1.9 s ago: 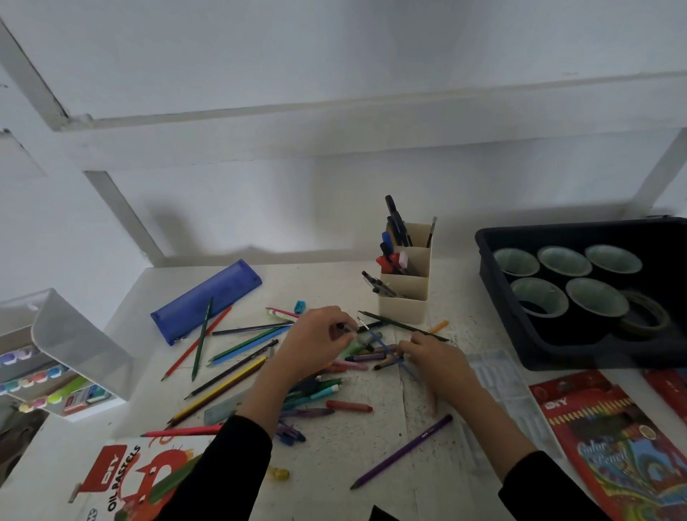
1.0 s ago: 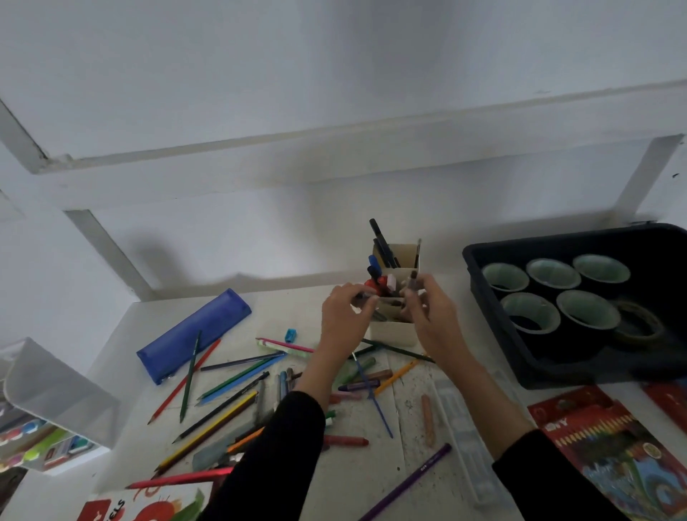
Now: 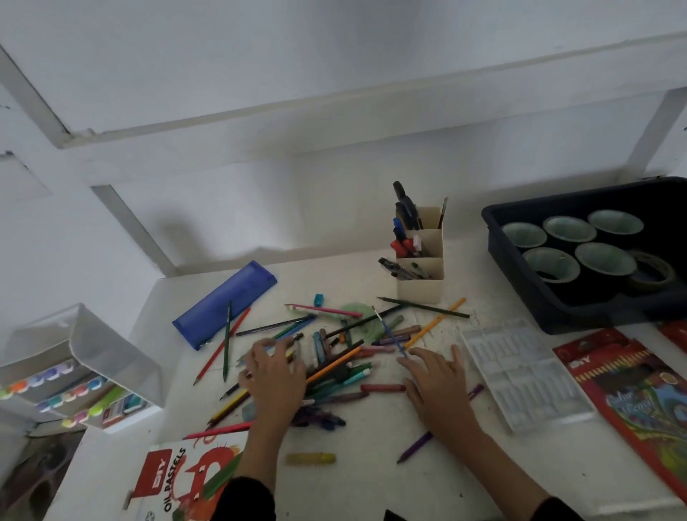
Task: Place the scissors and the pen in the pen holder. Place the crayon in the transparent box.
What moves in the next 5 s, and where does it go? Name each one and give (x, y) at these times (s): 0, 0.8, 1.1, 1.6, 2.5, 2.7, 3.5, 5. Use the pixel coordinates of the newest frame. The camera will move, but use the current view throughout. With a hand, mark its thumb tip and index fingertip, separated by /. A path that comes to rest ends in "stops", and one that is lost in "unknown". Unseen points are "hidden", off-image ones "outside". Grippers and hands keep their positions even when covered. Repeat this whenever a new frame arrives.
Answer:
transparent plastic crayon tray: (524, 374) (524, 374) (524, 374) (524, 374) (524, 374) (514, 391) (509, 389) (514, 397)
peach crayon: (456, 357) (456, 357) (456, 357) (456, 357) (456, 357) (456, 357) hidden (529, 353)
left hand: (296, 358)/(287, 339) (266, 396)/(261, 381) (266, 396)/(261, 382) (265, 394)/(262, 383) (417, 444)/(425, 421) (397, 429)/(406, 410) (431, 389)/(442, 371) (486, 404)/(480, 375)
right hand: (408, 378)/(402, 361) (411, 385)/(404, 373) (416, 389)/(404, 370) (415, 391)/(404, 367) (505, 433)/(498, 421) (483, 400)/(465, 377) (525, 343)/(528, 349) (528, 358)/(530, 357)

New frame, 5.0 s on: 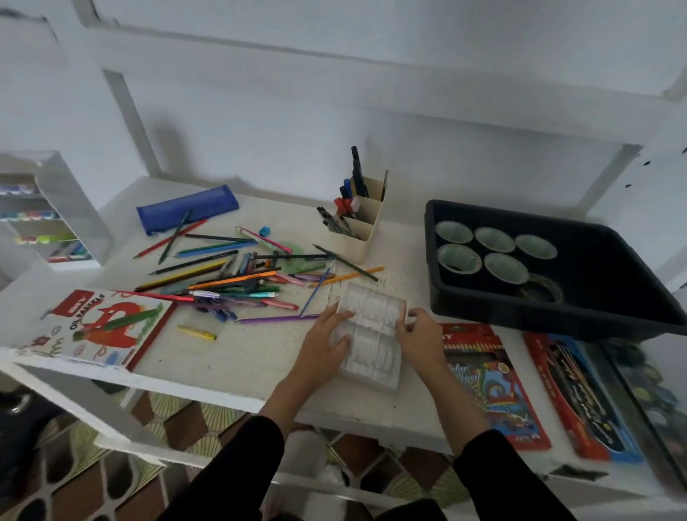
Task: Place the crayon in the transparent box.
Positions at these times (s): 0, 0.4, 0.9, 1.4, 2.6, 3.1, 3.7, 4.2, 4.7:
transparent plastic crayon tray: (368, 334) (291, 326) (123, 325) (212, 338) (354, 343) stops
peach crayon: (404, 314) (334, 341) stops
yellow crayon: (198, 333) (198, 333) (193, 333) (284, 322) (362, 344) (344, 348) (351, 343) (344, 342) (344, 342)
left hand: (347, 335)/(354, 313) (261, 317)/(265, 297) (86, 319)/(88, 299) (178, 320)/(188, 302) (293, 349)/(306, 321) (290, 342)/(303, 315) (289, 338)/(301, 313) (290, 332)/(296, 304) (289, 334)/(276, 293)
right hand: (399, 316)/(405, 319) (325, 303)/(326, 295) (197, 335)/(203, 328) (285, 327)/(289, 324) (374, 332)/(374, 316) (338, 340)/(350, 321) (335, 341)/(351, 316) (329, 316)/(342, 295) (316, 258)/(309, 260)

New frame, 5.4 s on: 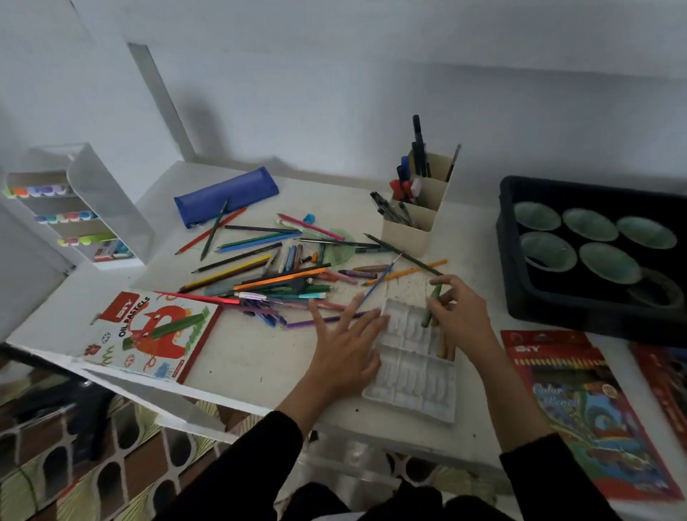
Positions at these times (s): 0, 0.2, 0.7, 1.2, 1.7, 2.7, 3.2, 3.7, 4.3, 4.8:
light green crayon: (432, 306) (450, 321) (436, 321) stops
dark purple crayon: (360, 274) (360, 274) (360, 274) (360, 274) (349, 270) (422, 317) (423, 317) (424, 320) stops
thin blue paintbrush: (379, 281) (379, 281) (379, 281) (379, 281) (379, 281) (379, 281) (379, 281) (382, 292) (459, 147) (425, 181)
left hand: (377, 350)/(382, 316) (388, 342)/(389, 308) (383, 339)/(389, 306) (356, 319)/(364, 291) (319, 308)/(319, 290) (326, 314)/(326, 285) (328, 314)/(328, 286) (328, 317)/(326, 285) (327, 316)/(328, 294) (315, 232)/(319, 213)
right hand: (429, 297)/(429, 283) (446, 311)/(444, 293) (422, 314)/(432, 291) (419, 294)/(424, 289) (360, 269)/(357, 267) (416, 315)/(429, 306) (410, 316)/(443, 322) (382, 259)/(402, 276) (457, 137)/(456, 131) (449, 119)/(449, 120)

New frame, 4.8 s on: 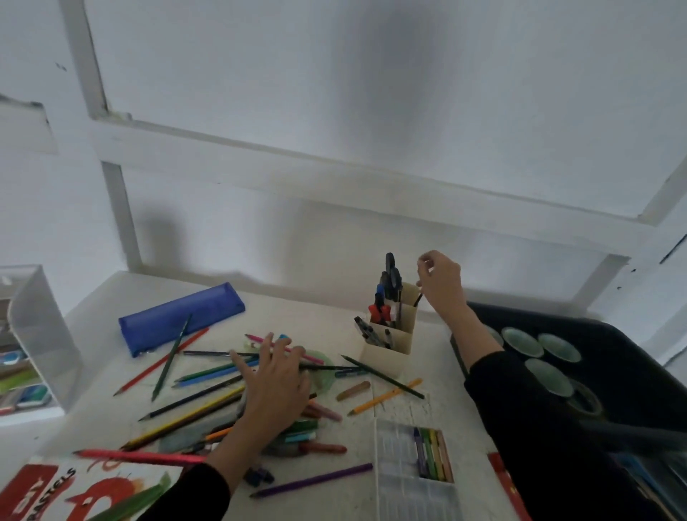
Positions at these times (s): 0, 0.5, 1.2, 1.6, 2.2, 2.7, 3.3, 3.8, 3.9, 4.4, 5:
ochre brown crayon: (353, 391) (353, 391) (407, 405) (423, 440) (415, 452) hidden hidden (404, 457) stops
dark green crayon: (350, 373) (350, 373) (350, 373) (350, 373) (350, 373) (350, 373) (346, 374) (383, 385) (398, 409) (401, 454) (391, 445)
left hand: (307, 363)/(306, 340) (280, 425)/(281, 400) (328, 476)/(331, 455) (334, 471)/(329, 454) (318, 463)/(312, 445) (299, 451)/(295, 436) (300, 453)/(294, 438) (301, 454)/(296, 433) (302, 454)/(299, 432) (306, 465)/(299, 441) (290, 457)/(291, 439)
right hand: (421, 261)/(419, 261) (356, 359)/(348, 355) (404, 406)/(406, 396) (410, 441)/(414, 424) (398, 446)/(425, 428) (365, 376)/(347, 367) (372, 404)/(362, 394) (380, 394)/(379, 384) (403, 415)/(397, 407) (416, 458)/(405, 445) (405, 459)/(401, 454)

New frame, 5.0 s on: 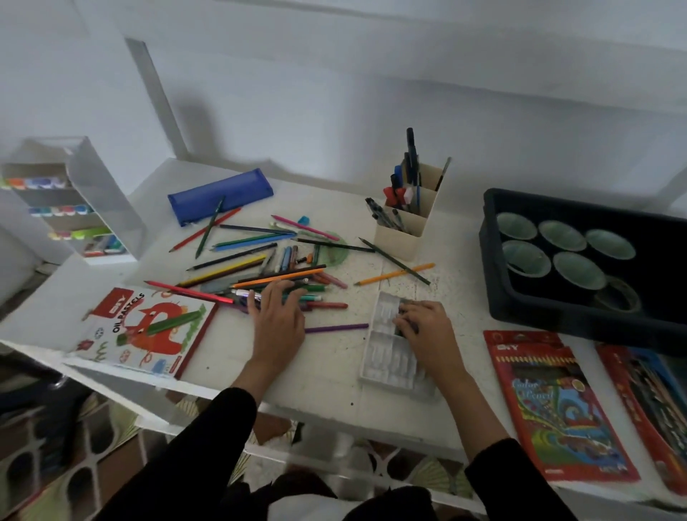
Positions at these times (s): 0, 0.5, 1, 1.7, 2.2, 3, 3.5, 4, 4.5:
dark green crayon: (401, 320) (381, 315) stops
red crayon: (328, 305) (329, 305) (366, 302) (390, 314) (380, 312) (364, 309) stops
violet crayon: hidden hidden hidden hidden (241, 304) (241, 304) (355, 293) (354, 309) (357, 305)
dark blue crayon: hidden hidden hidden hidden hidden (251, 311) (251, 311) (251, 311) (264, 317)
left hand: (294, 305)/(299, 295) (295, 309)/(302, 300) (298, 312)/(308, 296) (305, 317)/(315, 295) (315, 341)/(338, 319) (224, 299)/(217, 270) (320, 345)/(316, 310) (321, 343)/(309, 303) (225, 297)/(222, 275)
right hand: (397, 322)/(395, 318) (342, 303)/(344, 291) (377, 293)/(379, 288) (396, 304)/(402, 291) (352, 291)/(354, 287) (277, 313)/(280, 309) (383, 283)/(378, 282) (356, 304)/(374, 288) (265, 313)/(276, 307)

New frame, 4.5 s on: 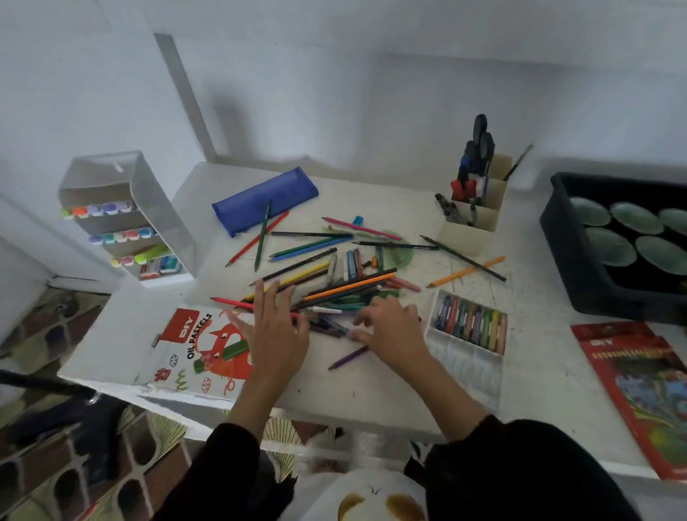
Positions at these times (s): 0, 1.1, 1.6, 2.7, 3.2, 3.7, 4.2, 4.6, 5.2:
dark blue crayon: (353, 333) (439, 310) hidden (438, 310) stops
black crayon: (331, 329) (331, 329) (331, 329) (467, 354) (496, 383) stops
pink crayon: (406, 285) (406, 285) (406, 285) (406, 285) (406, 285) (406, 285) (404, 284) (443, 277) (485, 372)
left hand: (300, 312)/(292, 289) (302, 312)/(298, 288) (275, 308)/(269, 287) (387, 346)/(401, 328) (460, 389)/(447, 323) (438, 349)/(413, 308) (393, 316)/(364, 288) (395, 316)/(365, 290) (396, 319)/(370, 292)
right hand: (349, 326)/(355, 318) (430, 302)/(449, 284) (391, 306)/(389, 298) (487, 344)/(495, 336) (495, 358)/(500, 349) (491, 351)/(505, 328) (411, 281)/(415, 276) (448, 270)/(448, 270) (479, 358)/(484, 341)

